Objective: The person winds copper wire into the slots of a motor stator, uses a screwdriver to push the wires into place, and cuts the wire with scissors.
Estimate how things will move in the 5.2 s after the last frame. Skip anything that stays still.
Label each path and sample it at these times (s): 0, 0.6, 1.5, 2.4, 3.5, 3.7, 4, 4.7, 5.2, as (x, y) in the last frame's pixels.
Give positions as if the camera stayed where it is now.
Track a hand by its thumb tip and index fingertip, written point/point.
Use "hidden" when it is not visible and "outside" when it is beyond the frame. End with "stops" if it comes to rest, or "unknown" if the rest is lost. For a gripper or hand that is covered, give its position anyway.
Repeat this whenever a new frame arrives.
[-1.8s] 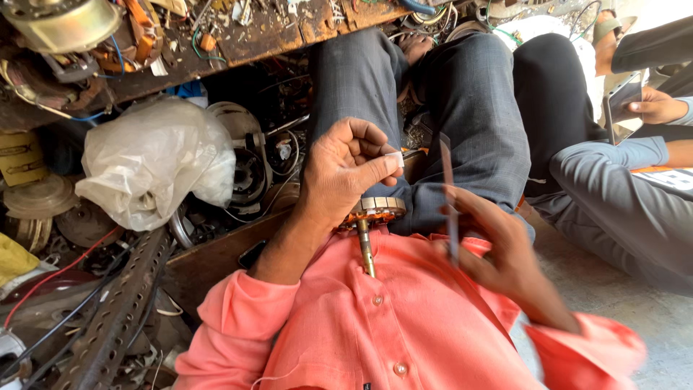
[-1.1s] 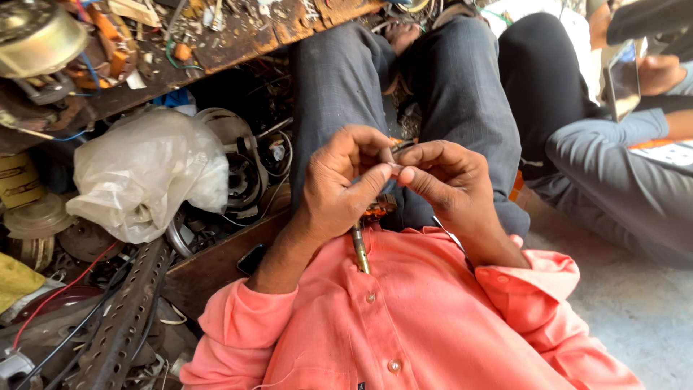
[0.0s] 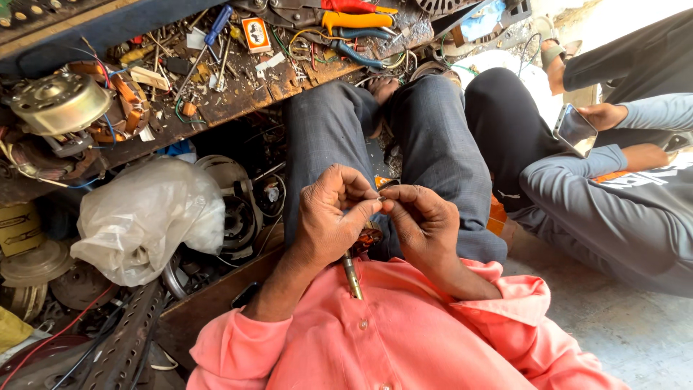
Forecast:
copper-wound motor stator with shaft: (365, 235) (353, 238) (347, 244) (349, 248) (354, 236) (352, 235) (349, 236) stops
small white insulation paper piece: (380, 198) (349, 187) (342, 252) hidden hidden hidden hidden (347, 247) (348, 242)
left hand: (375, 199)/(365, 188) (348, 190)/(347, 177) (325, 264)/(336, 251) (331, 252)/(329, 228) (351, 246)/(343, 227) (351, 243)/(342, 214) (321, 250)/(325, 236) (345, 266)/(346, 249) (345, 256)/(347, 244)
right hand: (387, 203)/(385, 196) (353, 251)/(346, 226) (358, 252)/(349, 234) (366, 255)/(353, 235) (361, 248)/(352, 229) (362, 246)/(353, 229) (360, 245)/(351, 226) (357, 250)/(349, 227) (354, 250)/(349, 228)

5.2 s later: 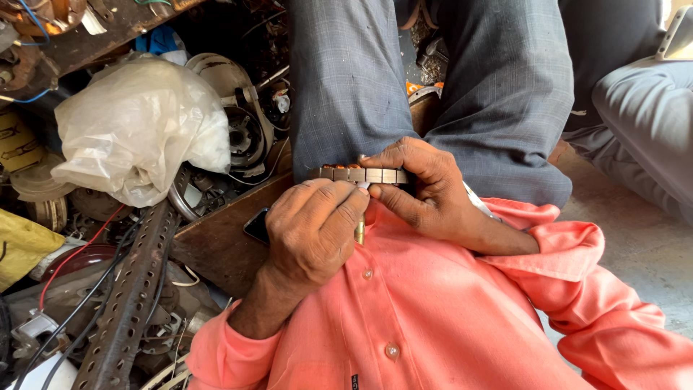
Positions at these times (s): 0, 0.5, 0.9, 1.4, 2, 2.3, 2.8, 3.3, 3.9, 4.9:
copper-wound motor stator with shaft: (362, 177) (358, 171) (359, 170) (359, 173) (370, 176) (361, 172) (359, 162) (362, 156) (367, 160) (369, 151)
blue-handled screwdriver: hidden hidden hidden hidden hidden hidden hidden outside hidden (354, 261)
left hand: (359, 203)/(361, 189) (371, 203)/(366, 183) (376, 197)/(372, 179) (370, 207)/(369, 182) (371, 185)/(354, 155) (362, 173)/(350, 159) (344, 186)/(360, 172) (251, 84)/(239, 58) unknown
right hand: (371, 191)/(366, 163) (371, 185)/(368, 158) (377, 182)/(369, 158) (375, 183)/(368, 160) (376, 189)/(374, 167) (368, 182)/(366, 165) (379, 174)/(364, 154) (374, 163)/(375, 145) (375, 174)/(378, 150) (374, 168)/(377, 144)

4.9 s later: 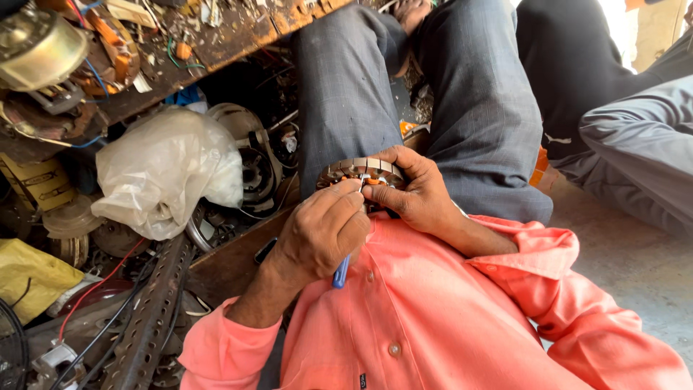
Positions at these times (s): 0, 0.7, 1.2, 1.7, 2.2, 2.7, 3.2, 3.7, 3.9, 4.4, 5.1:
copper-wound motor stator with shaft: (361, 177) (366, 178) (363, 184) (368, 192) (378, 192) (382, 192) (382, 192) (366, 192) (373, 193) (371, 197) (356, 194)
blue-handled screwdriver: (345, 258) (315, 221) (270, 206) (314, 170) (364, 160) (378, 161) (382, 152) (353, 238) (323, 196) (339, 202) (258, 211)
left hand: (361, 225)/(355, 219) (339, 201)/(331, 204) (315, 196)/(303, 192) (341, 185)/(325, 164) (372, 180)/(364, 159) (377, 181)/(366, 163) (378, 175)/(368, 156) (361, 220)/(353, 213) (347, 199)/(338, 195) (357, 198)/(351, 190) (306, 208)/(284, 201)
right hand: (366, 190)/(367, 170) (366, 193)/(363, 170) (369, 199)/(365, 170) (370, 205)/(360, 186) (369, 211)/(361, 180) (369, 211)/(361, 182) (370, 211)/(361, 183) (368, 209)/(355, 184) (368, 208)/(356, 185) (363, 210)/(355, 187) (359, 207)/(350, 187)

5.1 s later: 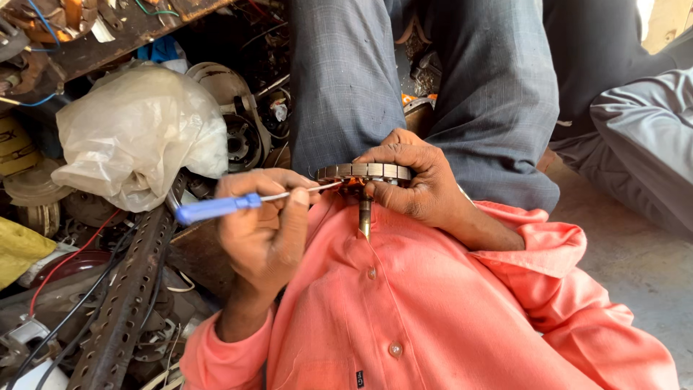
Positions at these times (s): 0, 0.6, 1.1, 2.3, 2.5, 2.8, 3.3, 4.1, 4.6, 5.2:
copper-wound motor stator with shaft: (364, 177) (362, 170) (376, 180) (377, 178) (377, 178) (378, 176) (377, 179) (375, 194) (380, 196) (379, 191)
blue-handled screwdriver: (257, 200) (352, 246) (332, 163) (371, 165) (366, 166) (371, 161) (373, 166) outside stops
left hand: (308, 192)/(284, 184) (363, 208)/(357, 211) (332, 189)/(329, 161) (376, 183)/(361, 165) (373, 187)/(362, 167) (370, 184)/(357, 164) (374, 189)/(361, 159) outside unknown
right hand: (366, 192)/(358, 169) (369, 181)/(362, 156) (383, 195)/(373, 169) (384, 185)/(385, 170) (385, 187)/(388, 171) (384, 187)/(389, 175) (386, 191)/(394, 178) (389, 203)/(390, 189) (394, 207)/(395, 193) (398, 219)/(402, 168)

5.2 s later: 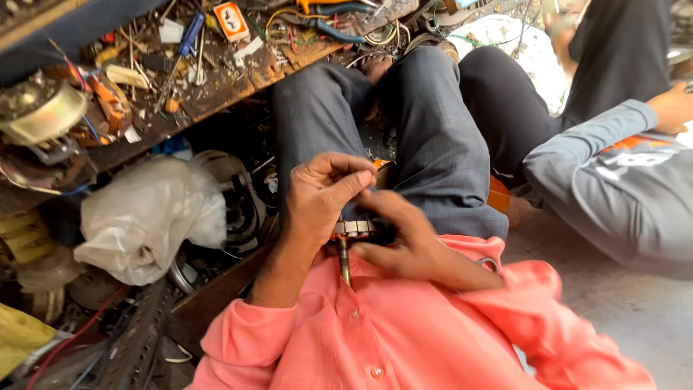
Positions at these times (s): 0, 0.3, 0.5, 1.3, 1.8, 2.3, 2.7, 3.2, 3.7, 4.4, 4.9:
metal scissors: (485, 263) (447, 250) (446, 251) (400, 212) (388, 212) (387, 213) (436, 249) (446, 272) (446, 272) (446, 272) hidden
small white insulation paper piece: hidden (373, 170) (374, 173) (365, 168) (376, 175) (375, 178) (362, 171) (372, 187) (354, 189) (357, 181) (358, 180)
left hand: (365, 173)/(364, 165) (368, 172)/(367, 163) (370, 173)/(368, 160) (363, 170)/(363, 152) (370, 174)/(357, 160) (370, 177)/(354, 165) (361, 177)/(363, 158) (362, 189)/(366, 182) (347, 189)/(346, 167) (353, 185)/(346, 176) (354, 179)/(347, 166)
right hand: (367, 249)/(363, 207) (462, 275)/(457, 258) (468, 285)/(457, 255) (398, 264)/(398, 201) (387, 261)/(387, 203) (387, 255)/(387, 205) (463, 291)/(458, 270) (375, 197)/(378, 187) (368, 196)/(361, 185) (364, 186)/(365, 180) (365, 185)/(361, 174)

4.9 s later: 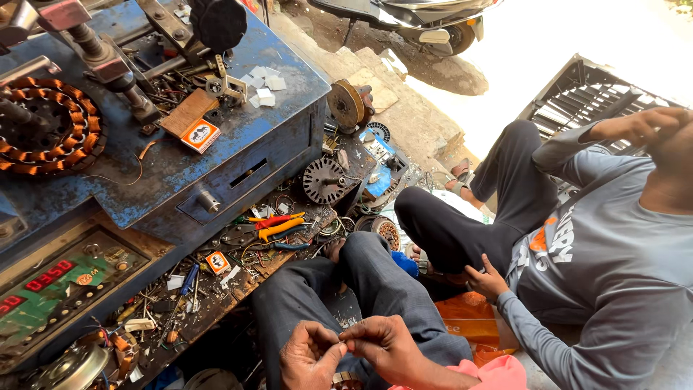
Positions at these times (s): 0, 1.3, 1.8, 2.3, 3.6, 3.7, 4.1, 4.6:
copper-wound motor stator with shaft: (345, 380) (328, 389) (328, 388) (331, 384) (330, 372) (331, 375) (338, 384) (344, 344)
small white insulation paper piece: (342, 342) outside outside outside (325, 377) outside hidden hidden
left hand: (340, 343)/(330, 334) outside outside outside (324, 389)/(323, 378) outside outside outside
right hand: (349, 344)/(341, 336) outside/(327, 376) (342, 389)/(328, 374) (343, 388)/(330, 372) (340, 381)/(331, 367) (343, 380)/(331, 367) (358, 373)/(348, 365) (369, 349)/(358, 333)

